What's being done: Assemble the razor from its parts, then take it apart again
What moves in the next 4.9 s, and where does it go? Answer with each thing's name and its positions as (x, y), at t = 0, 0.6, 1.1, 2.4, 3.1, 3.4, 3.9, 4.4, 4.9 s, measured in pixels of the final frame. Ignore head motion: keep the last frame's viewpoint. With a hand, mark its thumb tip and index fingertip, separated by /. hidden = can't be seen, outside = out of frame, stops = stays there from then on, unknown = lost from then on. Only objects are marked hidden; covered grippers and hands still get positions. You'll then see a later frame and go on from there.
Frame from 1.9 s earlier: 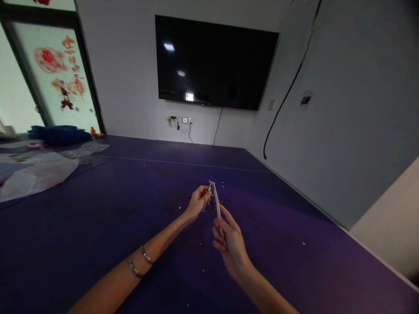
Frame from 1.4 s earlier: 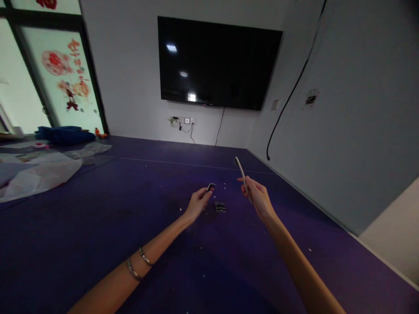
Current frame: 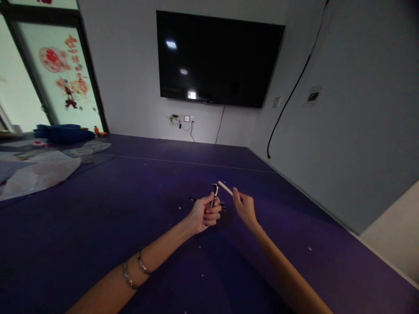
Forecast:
white toothbrush: (232, 194) (233, 195) (233, 199) (214, 211) (211, 212) (215, 208) (210, 217) (215, 213) (215, 213)
black and silver razor handle: (213, 199) (214, 200) (213, 198) (204, 191) (205, 196) (208, 193) (205, 196) (206, 192) (207, 192)
left hand: (215, 193)/(215, 205) (215, 193)/(214, 206) (214, 192)/(213, 204) (209, 191)/(207, 196) (210, 195)/(208, 201) stops
right hand: (233, 190)/(235, 204) (236, 191)/(237, 205) (237, 194)/(238, 208) (213, 206)/(211, 210) (210, 204)/(208, 209) (213, 203)/(211, 208) (210, 209)/(208, 215) (215, 207)/(214, 213) (213, 207)/(212, 213)

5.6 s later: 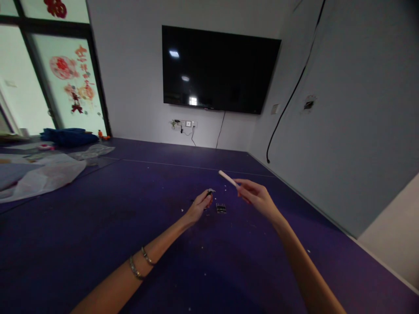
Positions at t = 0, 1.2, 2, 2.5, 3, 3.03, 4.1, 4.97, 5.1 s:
white toothbrush: (235, 184) (233, 198) (232, 192) (229, 195) (229, 197) (229, 198) (231, 196) (234, 195) (230, 205)
black and silver razor handle: (208, 196) (209, 201) (211, 199) (211, 201) (210, 203) (210, 203) (212, 202) (205, 188) (204, 188)
left hand: (212, 195)/(212, 202) (217, 200)/(219, 206) (218, 197)/(213, 204) (218, 197)/(213, 204) (218, 196)/(213, 204) (218, 196)/(213, 204) (219, 198)/(214, 205) (211, 187)/(209, 193) (211, 186)/(209, 192)
right hand: (238, 190)/(232, 182) (237, 199)/(230, 196) (235, 194)/(228, 187) (231, 197)/(224, 192) (231, 198)/(224, 193) (231, 198)/(224, 194) (233, 197)/(226, 192) (231, 191)/(228, 192) (226, 198)/(225, 204)

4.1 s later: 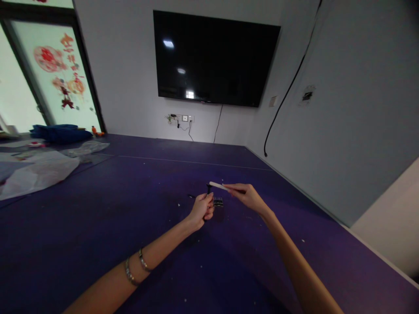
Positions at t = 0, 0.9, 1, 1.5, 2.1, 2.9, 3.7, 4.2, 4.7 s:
white toothbrush: (227, 189) (230, 188) (226, 198) (211, 218) stops
black and silver razor handle: (208, 196) (200, 183) (200, 182) (200, 182) (201, 184) (202, 186) (201, 187) (204, 193) (211, 195)
dark razor cartridge: hidden hidden hidden hidden (217, 201) (217, 201) (217, 192) (215, 184) (212, 182)
left hand: (216, 192)/(211, 199) (207, 181)/(205, 187) (207, 180)/(205, 186) (207, 180)/(205, 186) (207, 182)/(206, 188) (208, 185)/(206, 190) (207, 186)/(205, 191) (206, 189)/(210, 191) (216, 198)/(214, 197)
right hand: (230, 190)/(223, 186) (227, 185)/(225, 186) (223, 192)/(222, 198) (212, 210)/(214, 211) (220, 198)/(221, 201) (220, 200)/(218, 201) (224, 193)/(218, 191) (221, 187)/(216, 184) (218, 183)/(213, 178)

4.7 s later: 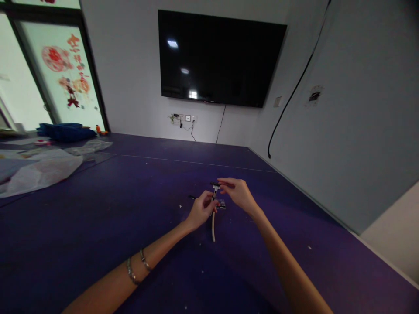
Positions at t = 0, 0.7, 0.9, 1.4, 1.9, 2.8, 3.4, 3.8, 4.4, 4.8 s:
black and silver razor handle: (213, 198) (213, 198) (213, 198) (213, 198) (206, 189) (207, 203) (206, 216) stops
dark razor cartridge: (215, 184) (214, 184) (214, 184) (215, 184) (208, 173) (207, 187) (207, 201) stops
left hand: (218, 201)/(217, 200) (218, 200)/(216, 199) (219, 200)/(216, 199) (219, 199)/(215, 199) (209, 184)/(212, 182) (195, 176)/(196, 178) (188, 178)/(190, 179) (189, 195)/(192, 193) (189, 198)/(192, 197) (189, 198)/(191, 197)
right hand: (221, 185)/(216, 180) (222, 186)/(215, 181) (223, 187)/(216, 181) (223, 186)/(217, 184) (220, 187)/(216, 188) (207, 202)/(211, 210) (207, 214)/(210, 211) (210, 206)/(214, 208) (223, 201)/(224, 205) (223, 199)/(222, 203)

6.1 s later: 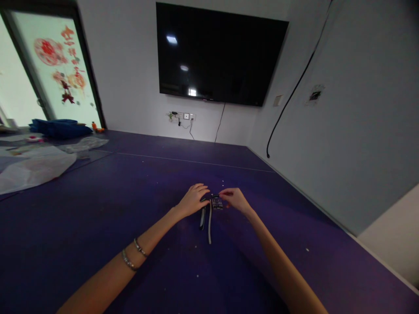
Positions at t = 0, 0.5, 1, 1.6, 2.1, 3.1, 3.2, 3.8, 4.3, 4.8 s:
black and silver razor handle: (202, 216) (202, 216) (202, 216) (202, 216) (202, 216) (204, 215) (204, 215) (205, 200) (216, 205) (279, 220)
dark razor cartridge: hidden hidden hidden hidden hidden (205, 202) (204, 202) (205, 186) (215, 188) (272, 205)
left hand: (209, 202)/(211, 193) (217, 209)/(217, 200) (217, 209)/(218, 200) (217, 209)/(218, 200) (215, 201)/(217, 192) (207, 220)/(202, 219) (207, 220)/(203, 220) (205, 207)/(200, 212) (214, 211)/(207, 213) (215, 220)/(207, 222)
right hand: (220, 196)/(218, 196) (223, 201)/(220, 200) (223, 202)/(219, 201) (223, 203)/(219, 203) (230, 199)/(227, 197) (231, 201)/(229, 197) (231, 201)/(229, 197) (219, 194)/(219, 192) (215, 201)/(216, 198) (277, 214)/(276, 217)

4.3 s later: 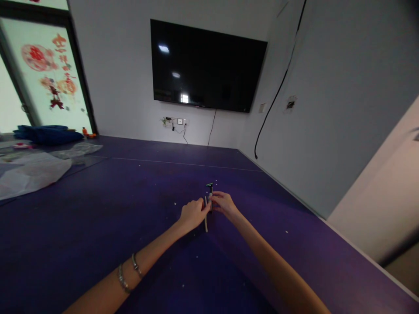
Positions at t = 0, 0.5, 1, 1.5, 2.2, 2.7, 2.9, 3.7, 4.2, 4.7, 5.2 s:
white toothbrush: (206, 215) (206, 215) (207, 213) (208, 205) (233, 202) (277, 212) (275, 214) stops
black and silver razor handle: (210, 198) (264, 210) (266, 212) stops
dark razor cartridge: (209, 185) (259, 198) (259, 200) stops
clear razor cartridge tray: (213, 201) (213, 201) (213, 201) (213, 201) (213, 201) (212, 200) (212, 200) (214, 201) (224, 207) (265, 200) (280, 212)
left hand: (209, 204)/(203, 208) (210, 214)/(203, 216) (207, 215)/(204, 217) (207, 208)/(204, 212) (219, 209)/(213, 210) (211, 204)/(210, 196) (211, 205)/(210, 195) (213, 205)/(214, 196) (222, 213)/(223, 200) (215, 209)/(215, 201) (213, 211)/(214, 205)
right hand: (210, 196)/(211, 194) (263, 206)/(262, 209) (266, 210)/(264, 211) (243, 202)/(240, 198) (231, 196)/(230, 195) (273, 208)/(272, 209) (271, 209)/(270, 211) (243, 204)/(239, 195) (228, 215)/(223, 204) (268, 206)/(266, 197) (284, 216)/(279, 209)

